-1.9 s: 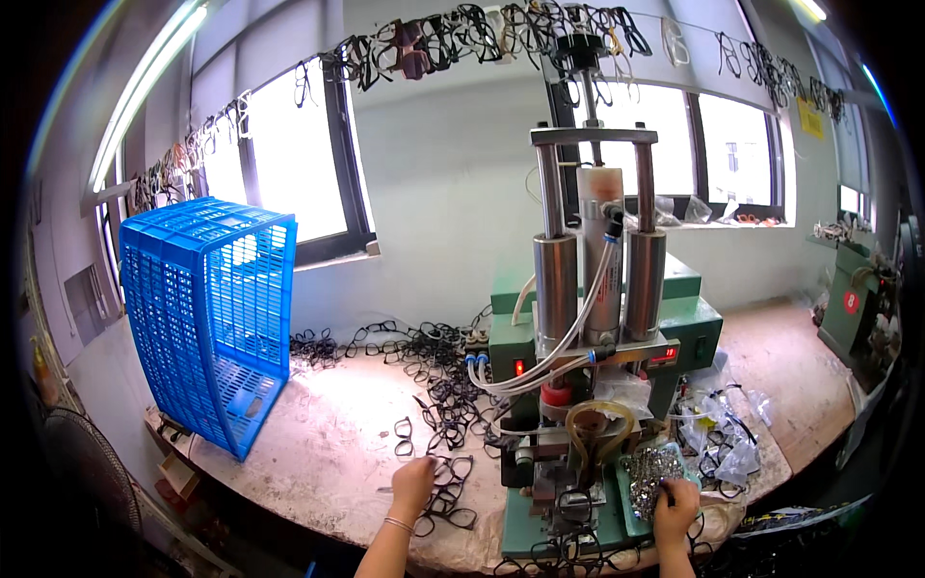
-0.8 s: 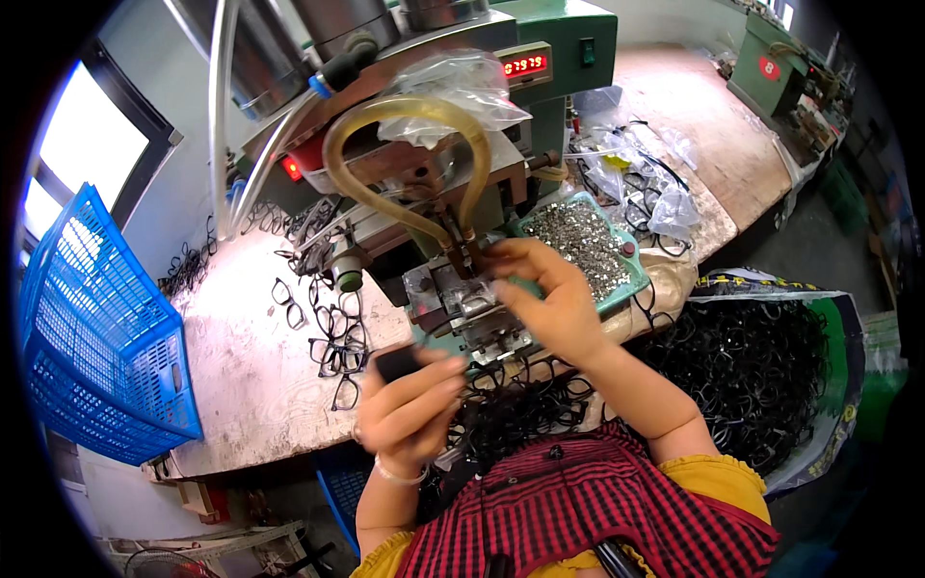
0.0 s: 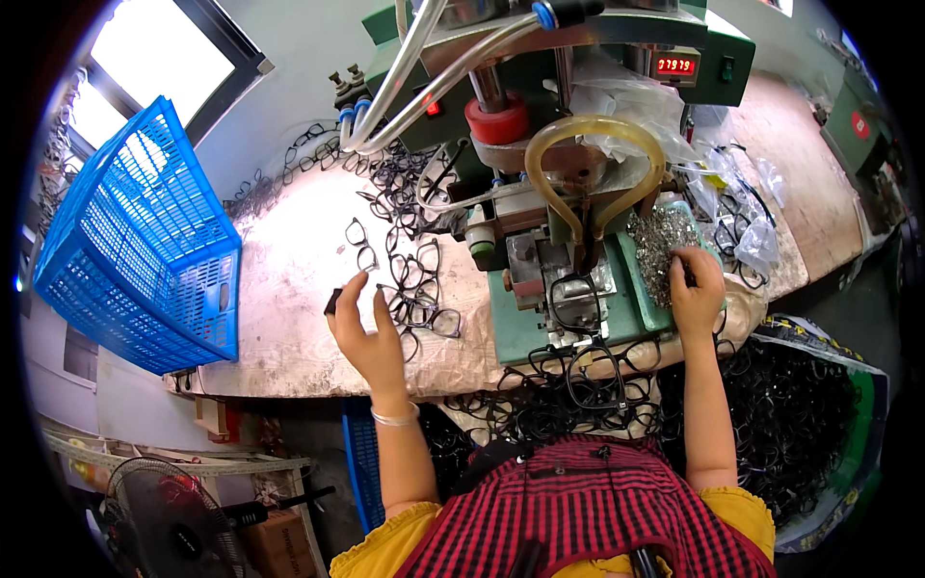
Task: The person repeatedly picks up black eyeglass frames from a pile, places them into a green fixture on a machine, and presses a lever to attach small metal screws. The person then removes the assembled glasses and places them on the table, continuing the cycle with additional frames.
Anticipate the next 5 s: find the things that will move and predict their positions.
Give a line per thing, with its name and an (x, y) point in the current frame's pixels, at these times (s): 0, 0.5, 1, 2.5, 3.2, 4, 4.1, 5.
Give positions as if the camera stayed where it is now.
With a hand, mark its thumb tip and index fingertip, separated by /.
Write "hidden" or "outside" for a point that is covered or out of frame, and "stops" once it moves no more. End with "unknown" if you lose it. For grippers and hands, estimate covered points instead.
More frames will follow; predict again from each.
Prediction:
black eyeglass frame: (361, 244) (357, 242) (386, 258) (579, 343) (579, 343) hidden hidden hidden
black eyeglass frame: hidden hidden hidden (417, 263) (414, 273) hidden hidden (582, 345)
left hand: (389, 300)/(375, 278) (342, 245)/(343, 235) (395, 267)/(398, 260) (414, 303)/(389, 282) (401, 278)/(402, 276) (482, 347)/(491, 338) (512, 354)/(523, 345) (363, 313)/(369, 296)
right hand: (680, 261)/(681, 255) (679, 261)/(682, 253) (630, 271)/(631, 258) (693, 244)/(693, 234) (658, 274)/(659, 260) (589, 276)/(600, 229) (600, 274)/(607, 235) (695, 256)/(695, 253)

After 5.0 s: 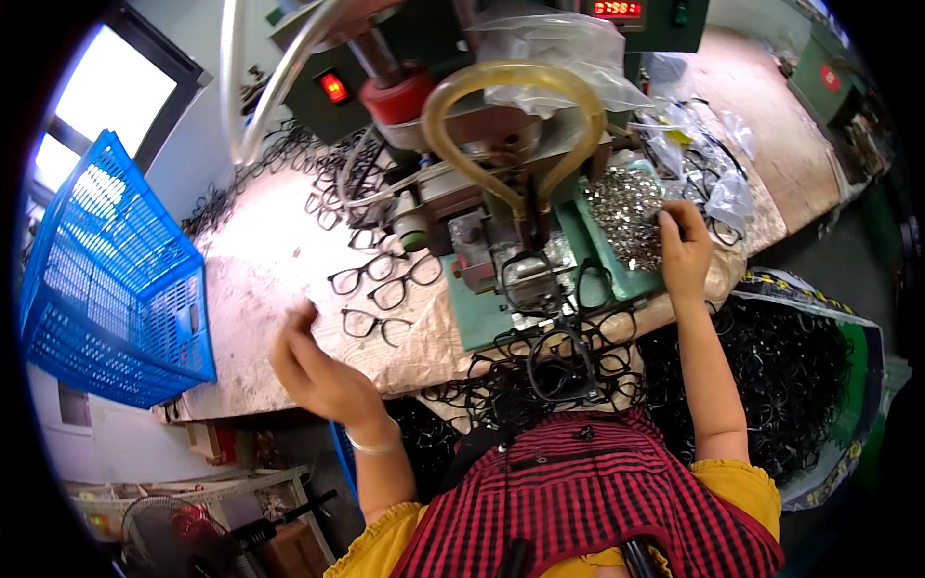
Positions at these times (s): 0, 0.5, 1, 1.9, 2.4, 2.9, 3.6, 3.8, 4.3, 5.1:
black eyeglass frame: (373, 238) (358, 246) (377, 263) (539, 331) (540, 326) (540, 326) (540, 326) (540, 326) hidden hidden
black eyeglass frame: (376, 327) (376, 327) (376, 327) (376, 327) (376, 327) (376, 327) (346, 326) (315, 318) (536, 323) (531, 328)
bunch of black eyeglass frames: (528, 387) (528, 387) (528, 387) (528, 387) (537, 376) (452, 403) hidden hidden hidden hidden
left hand: (307, 327)/(310, 308) (369, 247)/(364, 243) (379, 264)/(385, 278) (546, 342)/(555, 325) (619, 417)/(625, 387) (485, 438)/(480, 418) (347, 339)/(346, 323) (311, 317)/(322, 316) (543, 340)/(556, 326) (339, 327)/(331, 310)
right hand: (657, 215)/(657, 211) (657, 234)/(658, 223) (554, 234)/(560, 210) (630, 230)/(633, 222) (638, 232)/(645, 225) (635, 210)/(634, 201) (546, 237)/(561, 194) (531, 244)/(545, 191) (633, 230)/(636, 216) (671, 214)/(665, 204)

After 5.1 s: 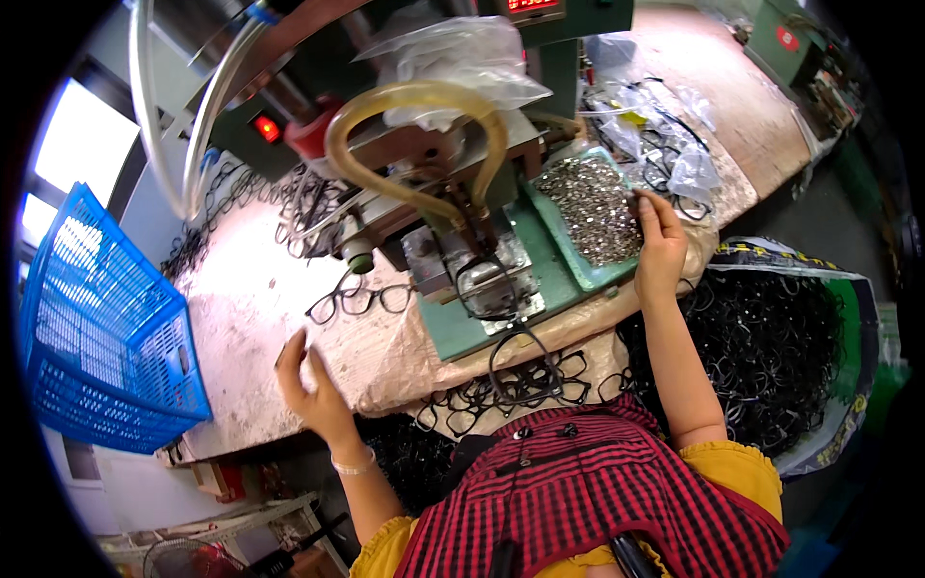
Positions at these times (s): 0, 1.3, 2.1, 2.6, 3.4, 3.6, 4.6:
black eyeglass frame: (376, 299) (329, 384) (502, 333) (503, 328) (503, 328) (503, 328) hidden
black eyeglass frame: (335, 298) (335, 298) (335, 298) (334, 295) (352, 304) (319, 298) (495, 327)
left hand: (319, 348)/(309, 332) (332, 397)/(331, 360) (503, 343)/(507, 323) (328, 324)/(325, 311) (341, 298)/(350, 300) (316, 313)/(322, 303) (383, 277)/(377, 262)
right hand: (634, 199)/(627, 190) (490, 255)/(498, 195) (575, 211)/(575, 199) (590, 197)/(590, 187) (504, 239)/(512, 205) (489, 245)/(503, 192) (637, 207)/(638, 193)

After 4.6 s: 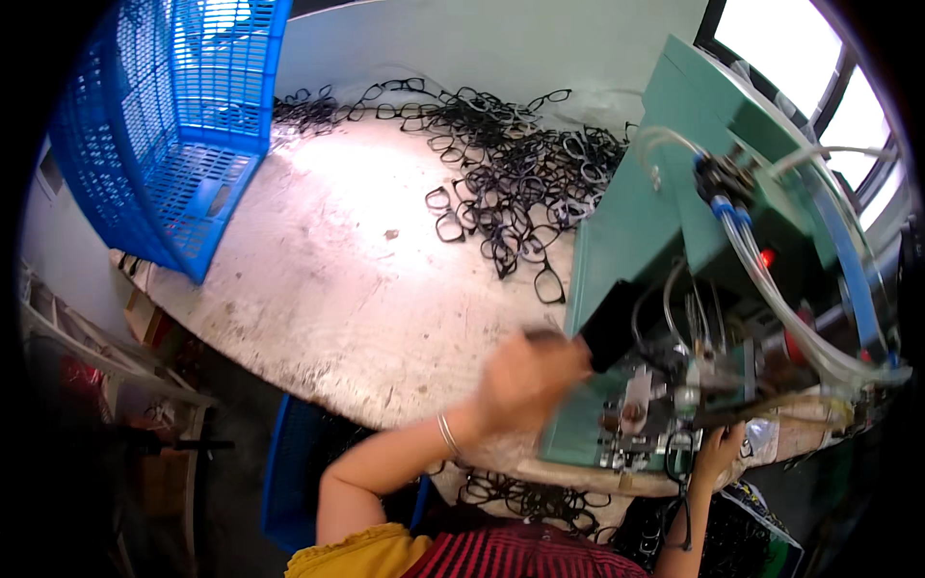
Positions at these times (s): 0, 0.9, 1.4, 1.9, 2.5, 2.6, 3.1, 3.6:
black eyeglass frame: hidden hidden (501, 249) (615, 508) (719, 465) (712, 478) (614, 496) (669, 519)
pile of black eyeglass frames: (517, 181) (475, 214) (482, 348) stops
left hand: (581, 372)/(596, 361) (532, 235)/(532, 198) (479, 246)/(491, 246) (625, 445)/(635, 467) (757, 433)/(766, 396) (741, 457)/(756, 417) (637, 458)/(644, 435) (691, 461)/(675, 462)
right hand: (719, 423)/(725, 414) (721, 435)/(729, 427) (691, 418)/(720, 387) (689, 422)/(712, 385) (733, 417)/(732, 407) (735, 409)/(736, 398) (688, 415)/(711, 402) (696, 445)/(718, 412)

